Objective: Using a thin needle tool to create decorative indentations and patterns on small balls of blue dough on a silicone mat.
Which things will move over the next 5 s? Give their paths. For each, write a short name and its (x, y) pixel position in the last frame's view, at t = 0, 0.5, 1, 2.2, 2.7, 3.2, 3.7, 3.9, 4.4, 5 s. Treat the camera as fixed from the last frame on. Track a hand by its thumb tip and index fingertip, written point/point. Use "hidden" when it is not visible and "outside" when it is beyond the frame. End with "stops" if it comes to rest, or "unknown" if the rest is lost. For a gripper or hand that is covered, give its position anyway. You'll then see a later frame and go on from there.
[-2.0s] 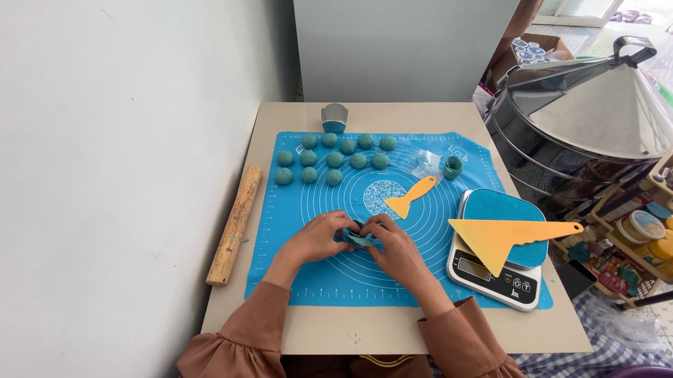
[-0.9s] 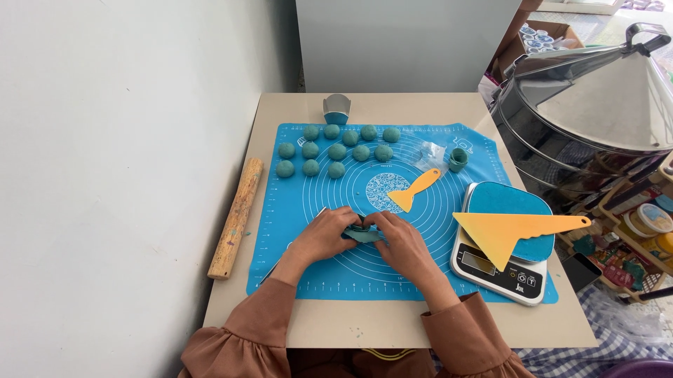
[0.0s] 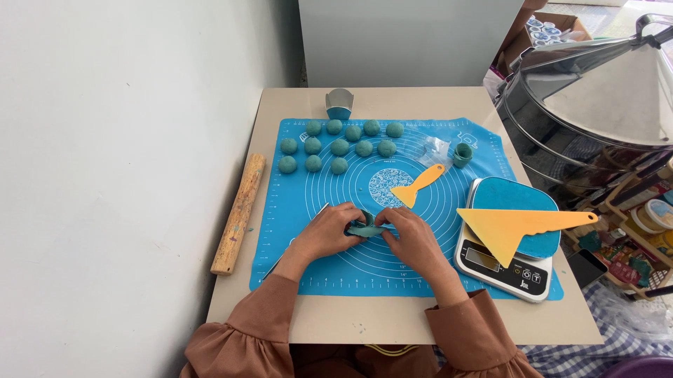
left hand: (362, 240)/(366, 224) (361, 237)/(366, 225) (359, 221)/(366, 222) (362, 234)/(363, 224) stops
right hand: (384, 233)/(376, 223) (387, 230)/(379, 223) (376, 232)/(369, 216) (373, 237)/(365, 222) (376, 239)/(367, 220) (380, 233)/(371, 226) (380, 227)/(372, 221) (381, 224)/(371, 218) (379, 220)/(370, 213) (379, 230)/(369, 217)

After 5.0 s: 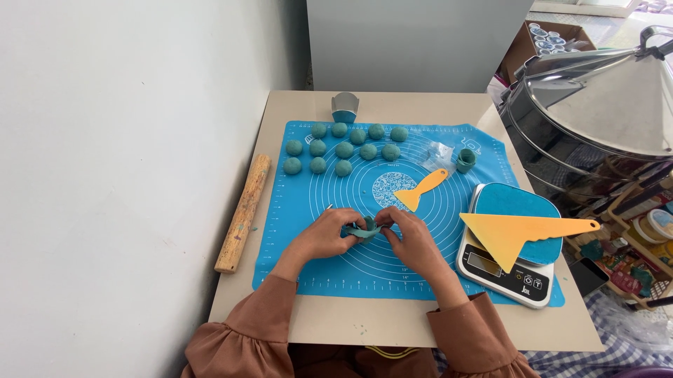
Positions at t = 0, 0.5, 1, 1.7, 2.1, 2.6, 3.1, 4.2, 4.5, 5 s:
right hand: (383, 233)/(374, 220) (384, 231)/(372, 222) (382, 228)/(371, 221) (380, 229)/(365, 223) (380, 231)/(365, 227) (378, 238)/(365, 231) (368, 244)/(365, 233) (362, 243)/(366, 234) stops

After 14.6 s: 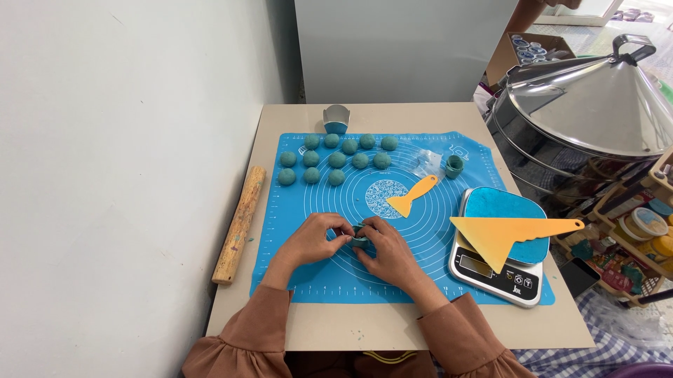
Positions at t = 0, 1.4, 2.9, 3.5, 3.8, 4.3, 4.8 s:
left hand: (350, 238)/(357, 236) (351, 246)/(359, 238) (351, 243)/(359, 235) (350, 241)/(358, 239) (350, 245)/(357, 238) (346, 234)/(353, 225) (313, 216)/(315, 214)

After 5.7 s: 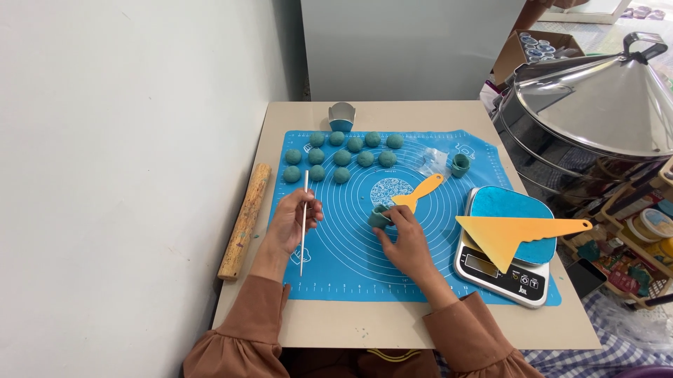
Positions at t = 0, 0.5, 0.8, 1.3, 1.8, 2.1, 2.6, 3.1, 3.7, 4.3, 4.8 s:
thin metal needle tool: (304, 223) (324, 191) (330, 203) (327, 225) (328, 226) (330, 227) (326, 225) (326, 224) (324, 222) (315, 217) (312, 215)
left hand: (314, 193)/(311, 198) (305, 181)/(323, 186) (325, 198)/(340, 189) (355, 228)/(345, 224) (353, 227)/(344, 224) (357, 229)/(347, 225) (354, 223)/(342, 221) (355, 223)/(343, 221) (351, 220)/(339, 218) (342, 213)/(330, 212) (338, 211)/(335, 206)

